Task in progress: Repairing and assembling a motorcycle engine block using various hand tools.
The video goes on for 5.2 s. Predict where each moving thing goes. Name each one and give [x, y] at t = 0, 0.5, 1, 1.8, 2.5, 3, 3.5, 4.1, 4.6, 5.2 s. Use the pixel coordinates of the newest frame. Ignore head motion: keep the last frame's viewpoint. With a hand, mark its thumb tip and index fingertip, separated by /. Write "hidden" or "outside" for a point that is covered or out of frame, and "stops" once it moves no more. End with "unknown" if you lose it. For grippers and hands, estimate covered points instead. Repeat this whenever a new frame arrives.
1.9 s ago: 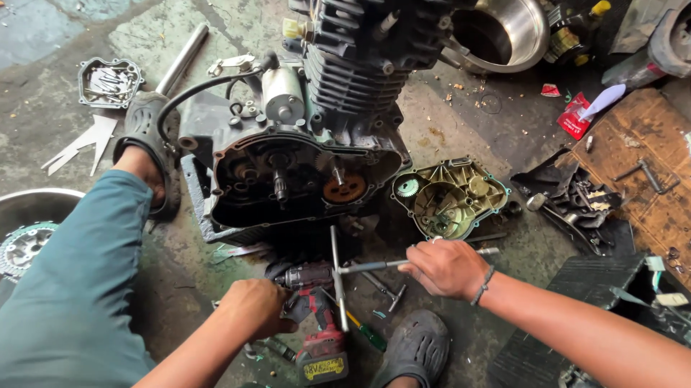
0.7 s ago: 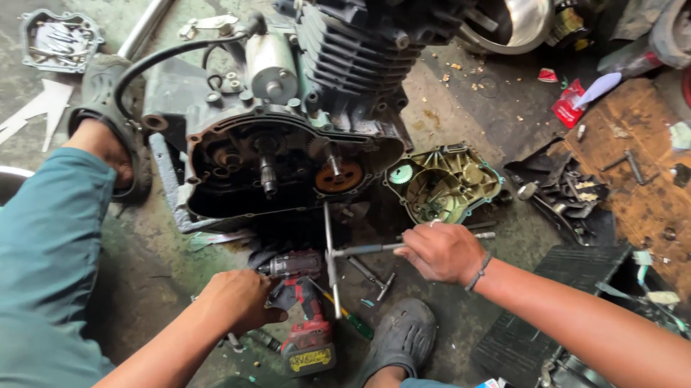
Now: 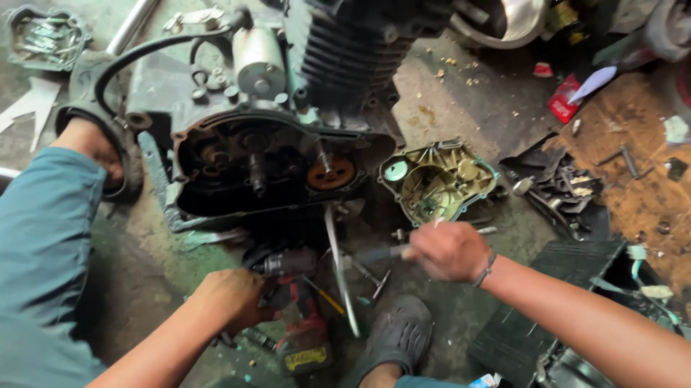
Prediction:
long T-handle socket wrench: [389, 252] [402, 247] [406, 260] [387, 241] [410, 232] [417, 245] [424, 242] [415, 240] [400, 250] [375, 238]
right hand: [411, 253]/[420, 246] [420, 243]/[437, 240] [423, 256]/[440, 246] [405, 245]/[423, 239] [429, 234]/[448, 230] [438, 243]/[452, 232] [441, 238]/[461, 231] [433, 240]/[451, 231] [418, 249]/[435, 238] [400, 235]/[415, 230]

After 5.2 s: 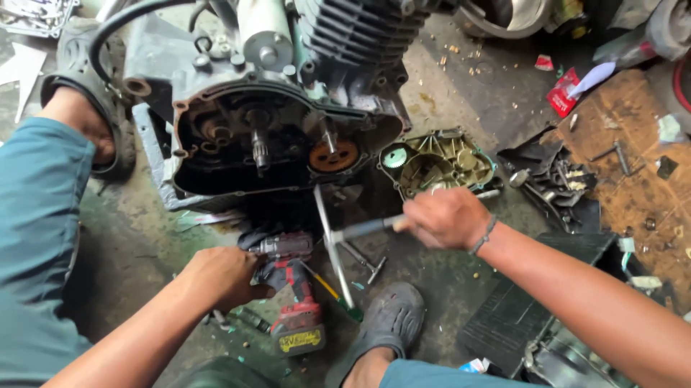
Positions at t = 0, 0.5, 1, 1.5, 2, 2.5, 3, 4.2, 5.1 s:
long T-handle socket wrench: [379, 225] [364, 241] [353, 236] [349, 232] [347, 225] [365, 260] [427, 306] [388, 308] [388, 308]
left hand: [275, 292]/[250, 271] [274, 292]/[252, 269] [273, 290]/[254, 266] [272, 288]/[247, 271] [272, 288]/[247, 271] [287, 251]/[280, 226] [311, 241]/[304, 207] [280, 357]/[282, 329] [263, 334]/[246, 313]
right hand: [405, 223]/[420, 219] [392, 238]/[408, 227] [381, 235]/[399, 225] [380, 232]/[396, 223] [372, 230]/[392, 220] [387, 263]/[404, 256] [432, 303]/[444, 297] [363, 165]/[372, 161] [362, 159]/[363, 169]

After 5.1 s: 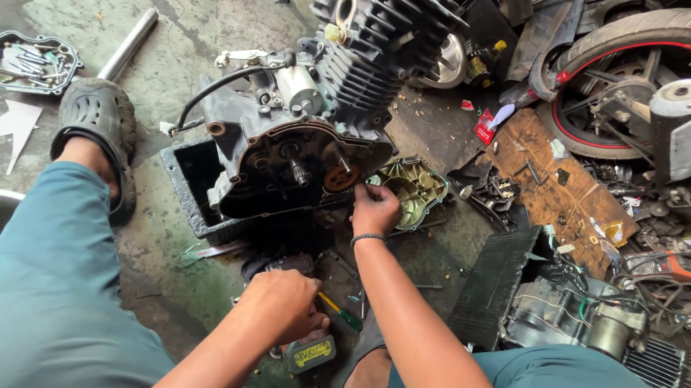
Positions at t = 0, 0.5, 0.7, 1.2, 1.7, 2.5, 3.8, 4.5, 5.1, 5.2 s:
long T-handle socket wrench: [416, 287] [416, 287] [416, 287] [416, 287] [416, 287] [416, 287] [388, 276] [413, 241] [412, 208] [417, 222]
left hand: [321, 324]/[301, 312] [325, 325]/[303, 310] [325, 322]/[303, 306] [329, 323]/[305, 304] [329, 319]/[303, 303] [332, 320]/[308, 301] [333, 320]/[304, 303] [312, 315]/[286, 302] [306, 310]/[283, 295] [307, 309]/[287, 286]
right hand: [359, 183]/[360, 190] [359, 187]/[360, 191] [359, 192]/[360, 196] [352, 219]/[357, 210] [350, 202]/[355, 203] [342, 198]/[347, 196] [389, 279]/[392, 272] [418, 249]/[426, 242] [414, 224]/[424, 220] [412, 223]/[422, 218]

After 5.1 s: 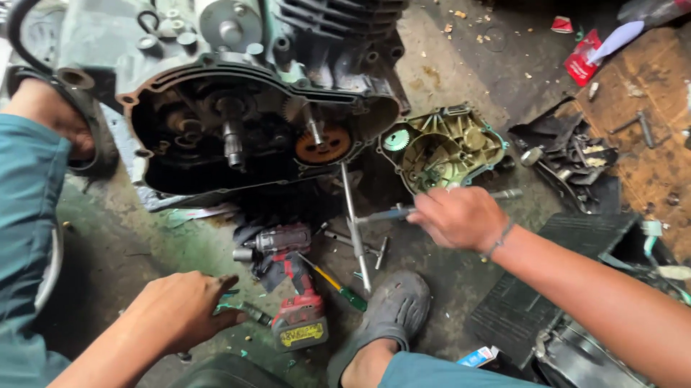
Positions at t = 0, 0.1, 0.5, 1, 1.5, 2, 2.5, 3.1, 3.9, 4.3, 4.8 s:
long T-handle socket wrench: [399, 212] [401, 236] [391, 233] [399, 235] [372, 218] [356, 240] [360, 236] [369, 228] [386, 241] [388, 228] [379, 230]
left hand: [242, 319]/[228, 290] [241, 319]/[234, 279] [239, 320]/[234, 277] [242, 320]/[235, 282] [243, 321]/[228, 289] [239, 323]/[233, 282] [242, 319]/[213, 303] [239, 321]/[230, 283] [241, 319]/[214, 298] [244, 315]/[228, 286] [247, 313]/[233, 281]
right hand: [414, 226]/[430, 223] [412, 225]/[428, 220] [409, 225]/[427, 218] [414, 237]/[429, 227] [398, 219]/[414, 212] [387, 227]/[400, 220] [385, 236]/[390, 218] [394, 232]/[407, 223] [406, 230]/[420, 225] [410, 221]/[425, 217] [402, 238]/[416, 229]

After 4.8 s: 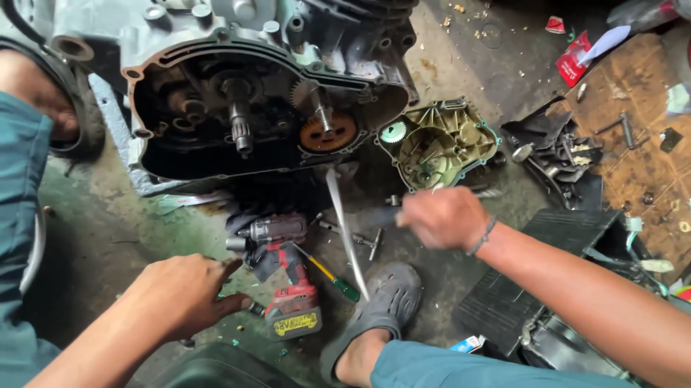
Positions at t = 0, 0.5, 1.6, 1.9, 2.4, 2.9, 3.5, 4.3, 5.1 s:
long T-handle socket wrench: [389, 216] [377, 209] [384, 226] [385, 207] [399, 218] [407, 291] outside stops
left hand: [244, 303]/[228, 270] [242, 304]/[218, 281] [242, 303]/[229, 267] [243, 305]/[219, 278] [240, 305]/[226, 267] [248, 327]/[228, 283] [247, 353]/[231, 313] [231, 352]/[212, 319] [244, 342]/[230, 302]
right hand: [401, 227]/[417, 219] [392, 218]/[410, 212] [396, 228]/[410, 219] [400, 216]/[416, 210] [405, 212]/[422, 206] [402, 276]/[417, 272] [318, 168]/[332, 155] [334, 169]/[340, 160] [310, 168]/[328, 169]

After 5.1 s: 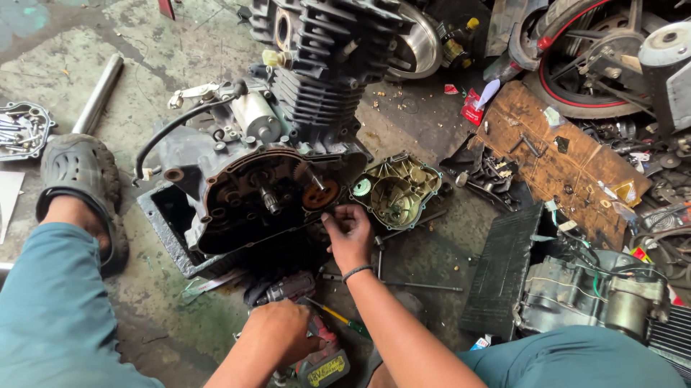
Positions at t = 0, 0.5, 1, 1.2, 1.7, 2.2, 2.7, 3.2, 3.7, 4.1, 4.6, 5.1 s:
left hand: [322, 347]/[300, 326] [324, 345]/[300, 329] [310, 277]/[276, 226] [292, 278]/[272, 225] [293, 277]/[275, 232] [303, 280]/[280, 247] [312, 287]/[289, 266] [314, 283]/[288, 225] [333, 255]/[299, 224] [323, 247]/[288, 217] [313, 252]/[282, 220] [315, 278]/[308, 222]
right hand: [325, 216]/[336, 213] [341, 234]/[351, 215] [302, 235]/[298, 224] [293, 241]/[299, 229] [292, 235]/[301, 226] [296, 232]/[300, 229] [297, 233]/[305, 231] [323, 237]/[327, 234] [324, 227]/[317, 218] [310, 229]/[311, 222] [319, 224]/[326, 224] [324, 229]/[328, 221]

